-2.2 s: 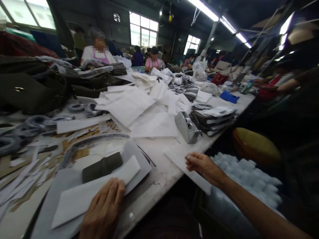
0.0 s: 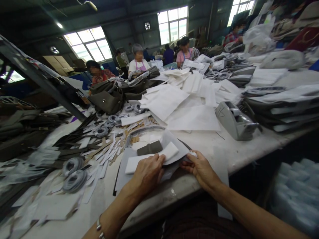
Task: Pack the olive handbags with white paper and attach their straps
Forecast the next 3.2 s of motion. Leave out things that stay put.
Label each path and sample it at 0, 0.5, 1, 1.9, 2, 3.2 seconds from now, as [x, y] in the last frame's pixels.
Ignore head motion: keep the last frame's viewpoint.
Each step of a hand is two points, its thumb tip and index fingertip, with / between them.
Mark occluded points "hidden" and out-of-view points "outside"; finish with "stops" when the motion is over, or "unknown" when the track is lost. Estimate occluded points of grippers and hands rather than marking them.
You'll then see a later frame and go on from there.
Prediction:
olive handbag wrapped in white paper: [150, 158] [151, 160] [150, 159] [148, 160] [147, 160] [145, 164]
pale blue foam tube: [169, 174] [170, 175] [171, 172] [168, 177] [166, 177] [131, 197]
left hand: [160, 169]/[164, 161] [164, 169]/[167, 156] [163, 167]/[166, 156] [160, 171]/[164, 155] [159, 170]/[165, 155] [164, 175]/[166, 163]
right hand: [185, 152]/[188, 153] [181, 156]/[183, 154] [184, 166]/[180, 162] [175, 161]/[173, 156] [175, 162]/[173, 158] [172, 161]/[172, 162]

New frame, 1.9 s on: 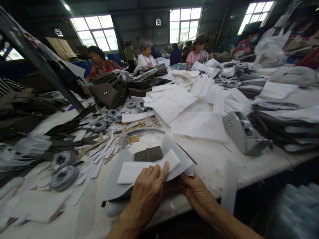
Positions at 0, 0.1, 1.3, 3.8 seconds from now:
pale blue foam tube: [169, 189] [168, 189] [126, 208] [125, 191]
white foam sheet: [200, 126] [200, 126] [200, 126] [195, 121]
left hand: [160, 180]/[167, 163] [160, 179]/[168, 163] [166, 186]/[168, 171] [152, 181]/[159, 170]
right hand: [179, 171]/[176, 165] [179, 172]/[176, 167] [175, 170]/[174, 170] [206, 137]/[202, 126]

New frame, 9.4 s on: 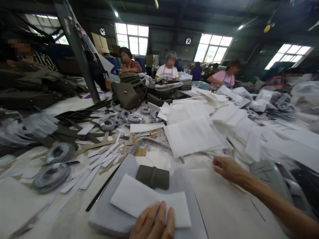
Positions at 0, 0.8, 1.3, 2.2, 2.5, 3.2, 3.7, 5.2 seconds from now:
olive handbag wrapped in white paper: [149, 194] [147, 182] [146, 178] [148, 176] [148, 178] [163, 191] stops
translucent white paper strip: [212, 189] outside [180, 208] [189, 214] [186, 218] [204, 237] [184, 162] [180, 170]
left hand: [168, 224]/[173, 212] [148, 190]/[150, 174] [148, 186]/[147, 170] [151, 184]/[149, 168] [154, 186]/[155, 171] [185, 221]/[186, 201] stops
right hand: [216, 166]/[217, 168] outside outside [180, 169]/[177, 153] [191, 214]/[188, 189] [177, 162]/[174, 164] [177, 153]/[176, 154] [173, 159]/[174, 162]

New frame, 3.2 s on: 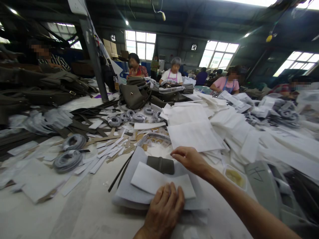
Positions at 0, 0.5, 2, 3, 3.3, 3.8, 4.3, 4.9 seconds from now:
translucent white paper strip: [192, 216] [181, 158] [177, 164] [179, 158] [181, 186] [184, 193] [185, 195] [184, 197]
left hand: [177, 202]/[180, 188] [177, 202]/[180, 188] [178, 203]/[180, 188] [177, 203]/[180, 189] [174, 202]/[178, 190] [178, 206]/[182, 192] [178, 206]/[183, 197] [178, 205]/[184, 196]
right hand: [174, 155]/[171, 157] [175, 150]/[175, 150] [171, 155]/[172, 157] [181, 163]/[180, 161] [188, 202]/[179, 203] outside outside outside

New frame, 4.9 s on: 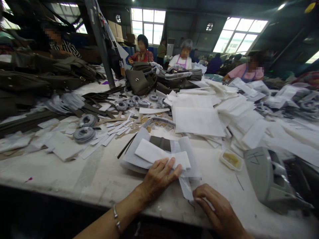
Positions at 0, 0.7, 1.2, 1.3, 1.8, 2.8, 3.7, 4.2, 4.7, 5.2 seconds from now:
translucent white paper strip: [180, 169] [179, 192] [182, 184] [184, 170] [178, 153] [176, 145] [176, 148] [179, 148] [185, 151] [185, 153]
left hand: [175, 174]/[181, 167] [174, 174]/[181, 166] [175, 179]/[181, 170] [175, 180]/[182, 170] [182, 171]/[177, 175] [174, 164]/[176, 172] unknown
right hand: [198, 199]/[197, 203] [185, 223]/[185, 223] unknown

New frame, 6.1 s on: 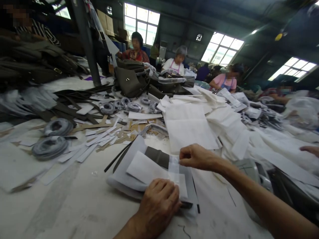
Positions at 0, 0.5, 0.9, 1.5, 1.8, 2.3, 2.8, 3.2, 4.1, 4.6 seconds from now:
olive handbag wrapped in white paper: [154, 170] [153, 170] [152, 171] [147, 169] [150, 172] [168, 182] [172, 182] [170, 182] [170, 183] [171, 184]
translucent white paper strip: [174, 170] [171, 175] [173, 171] [180, 173] [184, 174] [190, 176] stops
left hand: [180, 200]/[181, 188] [179, 198]/[178, 187] [180, 200]/[180, 188] [171, 200]/[169, 188] [140, 183]/[139, 165] [155, 222]/[154, 196] [153, 214]/[154, 196] [158, 216]/[154, 197] [157, 217]/[161, 203] [153, 219]/[161, 204]
right hand: [183, 164]/[184, 166] [173, 171]/[174, 165] [174, 149]/[174, 151] [159, 166]/[158, 169] [158, 169]/[156, 170] [148, 178]/[143, 177] [149, 174]/[145, 175] [149, 175]/[145, 176] [168, 188]/[162, 174] [164, 220]/[159, 184]

